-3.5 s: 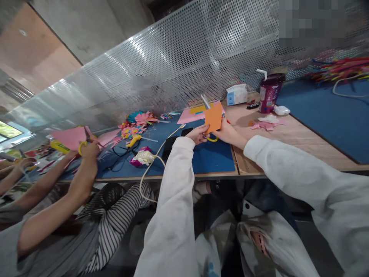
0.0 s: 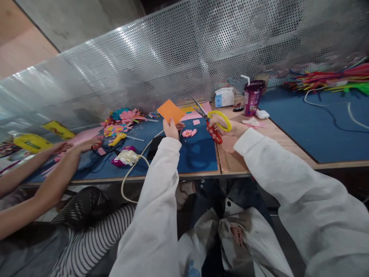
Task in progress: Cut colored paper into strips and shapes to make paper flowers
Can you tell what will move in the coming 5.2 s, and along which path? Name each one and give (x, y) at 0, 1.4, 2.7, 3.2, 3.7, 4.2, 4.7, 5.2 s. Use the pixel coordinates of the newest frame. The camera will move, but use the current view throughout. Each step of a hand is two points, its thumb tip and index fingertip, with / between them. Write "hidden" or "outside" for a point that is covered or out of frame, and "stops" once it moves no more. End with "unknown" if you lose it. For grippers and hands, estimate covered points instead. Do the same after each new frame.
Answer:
orange paper sheet: (171, 112) (176, 114) (184, 115) (172, 118) (174, 114) (173, 111) (175, 109) (176, 109)
scissors with yellow and red handles: (206, 117) (210, 115) (214, 114) (209, 116) (208, 118) (200, 125) (201, 122) (201, 121)
left hand: (172, 119)/(173, 116) (175, 120)/(176, 117) (183, 120)/(182, 120) (172, 122)/(173, 118) (176, 118)/(175, 115) (178, 115)/(181, 116) stops
right hand: (206, 125)/(209, 129) (209, 121)/(212, 125) (212, 120)/(214, 123) (211, 125)/(211, 127) (208, 127)/(210, 130) (203, 137)/(209, 135) (206, 134)/(209, 132) (206, 133)/(210, 131)

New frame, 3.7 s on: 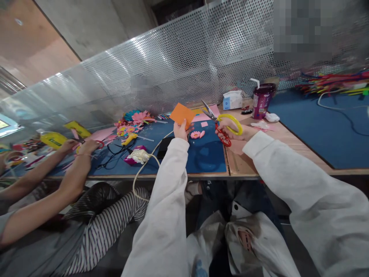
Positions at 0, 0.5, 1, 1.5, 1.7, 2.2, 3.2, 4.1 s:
scissors with yellow and red handles: (216, 120) (208, 127) (209, 124) stops
left hand: (185, 120)/(183, 117) (186, 117)/(189, 118) stops
right hand: (215, 128)/(218, 131) (211, 139)/(216, 136) (213, 136)/(217, 133) stops

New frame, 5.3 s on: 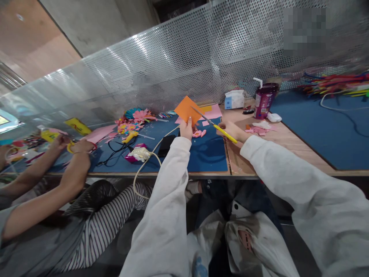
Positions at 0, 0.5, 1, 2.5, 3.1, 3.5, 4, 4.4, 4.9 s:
orange paper sheet: (188, 111) (188, 112) (189, 111) (191, 111) (191, 112) (194, 112) stops
left hand: (190, 113)/(194, 120) (192, 113)/(195, 120) (192, 113)/(195, 121) (195, 114)/(196, 124) (195, 115)/(195, 124) (199, 115)/(198, 125) (201, 115)/(198, 126) stops
right hand: (217, 133)/(221, 133) (218, 133)/(218, 133) (209, 129)/(217, 133) (207, 126)/(217, 133) (208, 129)/(218, 132) (211, 128)/(217, 131) (208, 126)/(219, 132) stops

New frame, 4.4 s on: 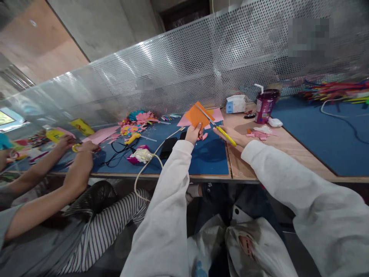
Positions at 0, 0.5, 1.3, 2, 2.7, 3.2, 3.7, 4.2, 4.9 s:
orange paper sheet: (197, 115) (199, 116) (183, 116) (183, 114) (186, 113) stops
left hand: (203, 119)/(201, 129) (205, 120)/(201, 131) (191, 118)/(193, 121) (191, 115)/(191, 124) (192, 119)/(193, 126) (192, 118)/(193, 125) (192, 118)/(193, 126) stops

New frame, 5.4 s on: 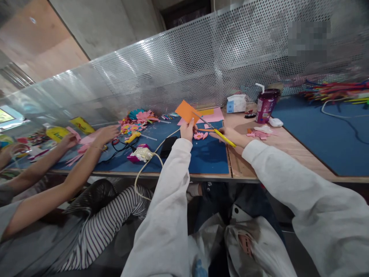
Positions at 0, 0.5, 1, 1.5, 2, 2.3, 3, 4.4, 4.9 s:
orange paper sheet: (188, 112) (189, 112) (193, 113) (194, 114) (194, 113) (195, 114) (194, 114) (199, 116) (196, 117)
scissors with yellow and red handles: (213, 129) (213, 127) (214, 126) (215, 127) (215, 126) (216, 127) (215, 126) (216, 125) (221, 120)
left hand: (194, 116)/(195, 126) (197, 117)/(196, 125) (200, 117)/(200, 127) (201, 118)/(200, 129) (202, 118)/(201, 129) (202, 119)/(201, 131) (203, 119)/(202, 129) (206, 122)/(204, 131) (203, 123)/(204, 130)
right hand: (209, 136)/(217, 139) (210, 134)/(214, 138) (210, 133)/(218, 138) (210, 133)/(215, 136) (210, 133)/(216, 137) (209, 133)/(218, 138) (211, 135)/(215, 135) (210, 130)/(219, 137) (214, 122)/(216, 132)

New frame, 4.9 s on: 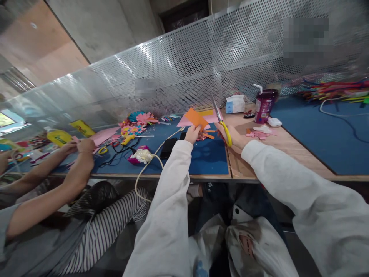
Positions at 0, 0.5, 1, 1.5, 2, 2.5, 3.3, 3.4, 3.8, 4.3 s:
orange paper sheet: (196, 118) (184, 117) (187, 118) stops
scissors with yellow and red handles: (221, 121) (216, 128) stops
left hand: (203, 124)/(204, 130) (192, 119)/(194, 122) (195, 120)/(197, 124) (196, 122)/(198, 125) (196, 122)/(198, 125) (197, 121)/(198, 125) (198, 121)/(199, 125) (198, 121)/(199, 126) (197, 121)/(200, 125) (193, 118)/(196, 121)
right hand: (213, 123)/(216, 133) (210, 131)/(218, 136) (212, 135)/(219, 137) (213, 135)/(219, 137) (213, 135)/(220, 136) (213, 134)/(220, 136) (213, 135)/(221, 138) (213, 134)/(221, 138) (215, 135)/(221, 139) (212, 137)/(219, 138)

